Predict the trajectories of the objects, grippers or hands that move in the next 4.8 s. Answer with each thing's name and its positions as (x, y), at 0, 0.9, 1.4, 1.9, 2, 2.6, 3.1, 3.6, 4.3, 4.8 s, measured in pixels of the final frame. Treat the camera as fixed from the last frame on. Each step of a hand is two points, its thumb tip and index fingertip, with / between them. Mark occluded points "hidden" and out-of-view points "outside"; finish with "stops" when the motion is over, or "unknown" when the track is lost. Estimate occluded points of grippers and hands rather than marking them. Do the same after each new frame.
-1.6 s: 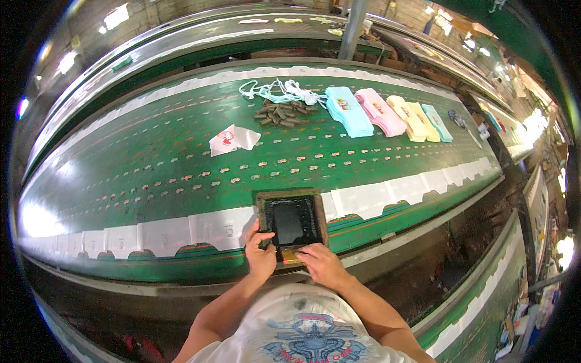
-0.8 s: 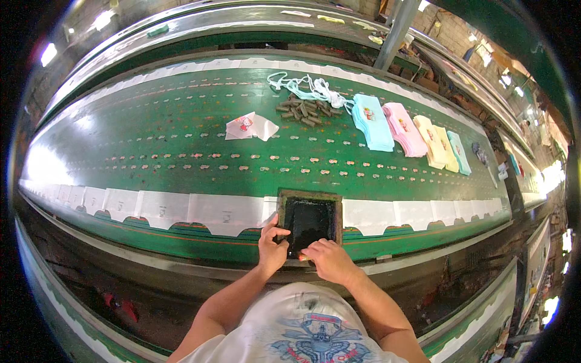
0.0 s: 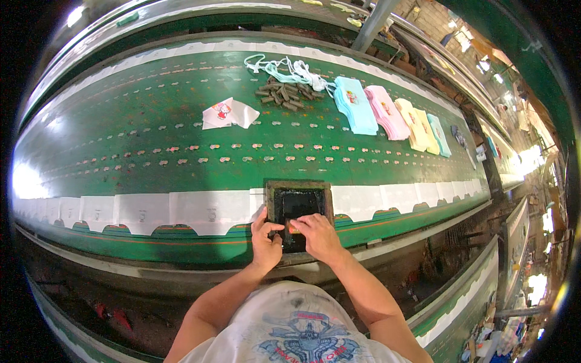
wooden screen-printing frame with black ink: (300, 218) (339, 210) (360, 212) (356, 211) (357, 210) (358, 213) (362, 210) (392, 204) (402, 204) (398, 204)
small orange wooden squeegee: (300, 226) (340, 241) (364, 236) (365, 235) (366, 231) (360, 212) (365, 236) (393, 227) (408, 225) (403, 207)
left hand: (277, 237)/(282, 228) (309, 231)/(318, 221) (333, 227)/(338, 218) (334, 227)/(339, 221) (334, 228)/(339, 221) (337, 230)/(342, 223) (337, 229)/(343, 222) (371, 222)/(379, 215) (380, 220)/(384, 213) (381, 214)/(384, 208)
right hand: (307, 233)/(294, 222) (348, 246)/(343, 237) (372, 241)/(369, 234) (370, 238)/(362, 234) (371, 232)/(362, 231) (367, 218)/(358, 209) (371, 242)/(364, 232) (397, 233)/(396, 224) (414, 230)/(411, 223) (410, 208)/(403, 205)

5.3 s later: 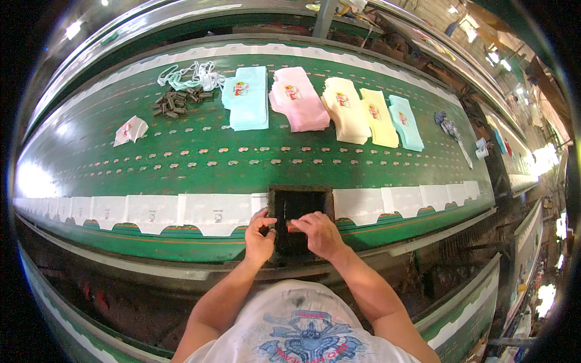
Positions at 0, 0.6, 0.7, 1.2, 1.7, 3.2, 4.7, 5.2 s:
wooden screen-printing frame with black ink: (301, 222) (302, 220) (305, 219) (357, 212) (365, 213) (366, 212) (407, 207) (400, 207)
small orange wooden squeegee: (298, 226) (300, 251) (302, 250) (357, 242) (367, 243) (366, 240) (413, 227) (407, 221)
left hand: (272, 231)/(274, 220) (276, 235)/(278, 224) (277, 236)/(281, 225) (330, 229)/(336, 220) (338, 229)/(341, 220) (342, 232)/(347, 221) (383, 223)/(387, 215) (383, 223)/(386, 212)
right hand: (308, 230)/(294, 221) (307, 257)/(300, 246) (312, 256)/(305, 245) (366, 246)/(361, 237) (373, 247)/(366, 239) (372, 244)/(366, 235) (419, 231)/(416, 224) (412, 222)/(407, 221)

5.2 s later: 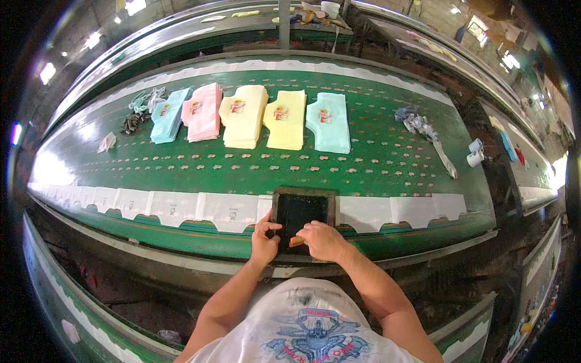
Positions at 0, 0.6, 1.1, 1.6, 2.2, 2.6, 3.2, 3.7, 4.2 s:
wooden screen-printing frame with black ink: (303, 222) (304, 226) (305, 224) (335, 222) (366, 223) (366, 222) (367, 225) (369, 222) (393, 220)
small orange wooden squeegee: (300, 240) (300, 216) (299, 255) (333, 254) (367, 251) (370, 248) (367, 211) (369, 249) (393, 247)
left hand: (276, 238)/(278, 225) (274, 235)/(278, 220) (279, 239)/(282, 223) (307, 240)/(316, 230) (339, 239)/(342, 232) (343, 239)/(345, 234) (344, 241)/(347, 237) (343, 241)/(347, 238) (372, 237)/(379, 233)
right hand: (307, 242)/(302, 239) (310, 222)/(299, 213) (304, 262)/(297, 250) (340, 258)/(336, 248) (376, 256)/(370, 247) (376, 250)/(369, 246) (376, 215)/(366, 208) (374, 254)/(367, 244) (397, 252)/(395, 241)

